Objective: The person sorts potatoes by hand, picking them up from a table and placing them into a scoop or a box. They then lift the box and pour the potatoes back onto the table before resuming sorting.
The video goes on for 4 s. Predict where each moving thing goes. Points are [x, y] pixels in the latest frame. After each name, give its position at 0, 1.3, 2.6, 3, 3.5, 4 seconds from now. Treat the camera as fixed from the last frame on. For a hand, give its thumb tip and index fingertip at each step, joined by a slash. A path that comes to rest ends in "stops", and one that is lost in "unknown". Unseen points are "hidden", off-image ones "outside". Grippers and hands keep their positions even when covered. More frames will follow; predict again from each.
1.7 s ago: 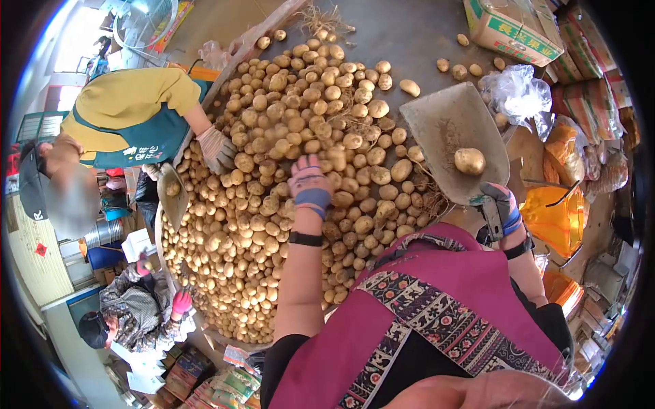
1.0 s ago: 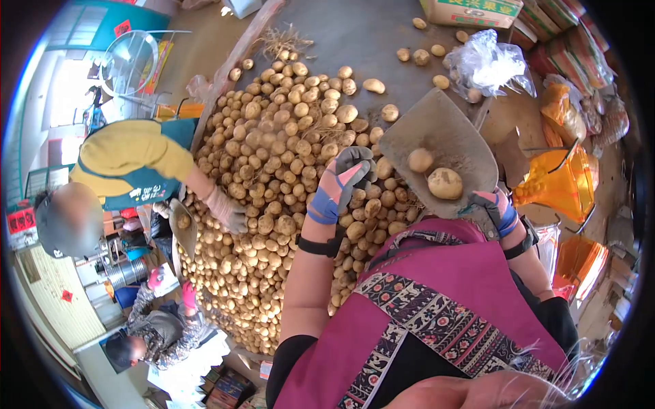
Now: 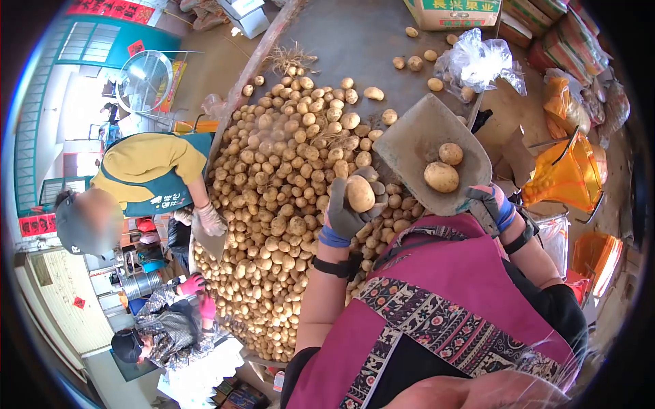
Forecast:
metal scoop: [434, 153] [492, 169] [392, 143] [386, 153] [369, 180] [389, 163]
large oval potato: [441, 177] [478, 203] [407, 164] [402, 173] [386, 199] [406, 187]
speckled oval potato: [450, 153] [497, 188] [413, 144] [407, 155] [390, 175] [414, 162]
smooth yellow potato: [359, 193] [436, 150] hidden hidden hidden hidden
plump pale potato: hidden hidden [269, 259] [272, 255] [326, 224] [387, 147]
left hand: [348, 185]/[371, 177] [448, 168]/[449, 136] [295, 250]/[285, 246] [285, 252]/[269, 250] [290, 232]/[292, 224] [320, 236]/[315, 220]
right hand: [468, 195]/[460, 192] [503, 210]/[503, 191] [442, 166]/[437, 168] [433, 174]/[427, 175] [418, 199]/[411, 193] [441, 189]/[434, 184]

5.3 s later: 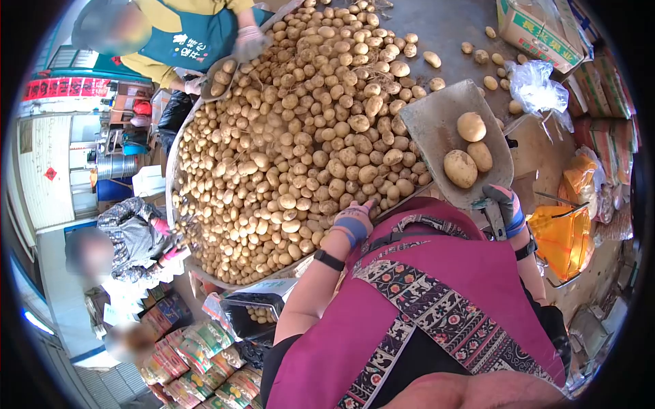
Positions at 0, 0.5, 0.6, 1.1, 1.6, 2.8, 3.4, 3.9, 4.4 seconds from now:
metal scoop: [457, 141] [450, 149] [447, 158] [542, 236] [575, 277] [373, 182] [346, 180] [312, 173] [306, 180]
large oval potato: [461, 169] [451, 178] [446, 188] [524, 248] [570, 272] hidden hidden hidden hidden
speckled oval potato: [479, 156] [471, 167] [468, 176] [535, 260] hidden hidden hidden hidden hidden
plump pale potato: [471, 127] [451, 146] [450, 157] [547, 243] [579, 271] hidden hidden hidden hidden
round brown potato: hidden [331, 225] [326, 226] [351, 232] [398, 218] [253, 213] [356, 216] [322, 184] [328, 198]
left hand: [369, 224]/[370, 200] [334, 212]/[328, 196] [329, 210]/[323, 196] [358, 236]/[362, 217] [404, 226]/[410, 212] [265, 222]/[254, 203] [241, 183]/[235, 170] [255, 192]/[249, 177] [219, 141]/[214, 134]
right hand: [489, 190]/[481, 185] [481, 204]/[474, 200] [475, 213]/[469, 207] [525, 276]/[521, 261] [575, 281]/[574, 273] [399, 231]/[397, 224] [371, 237]/[368, 232] [334, 218]/[332, 215] [328, 216]/[328, 212]

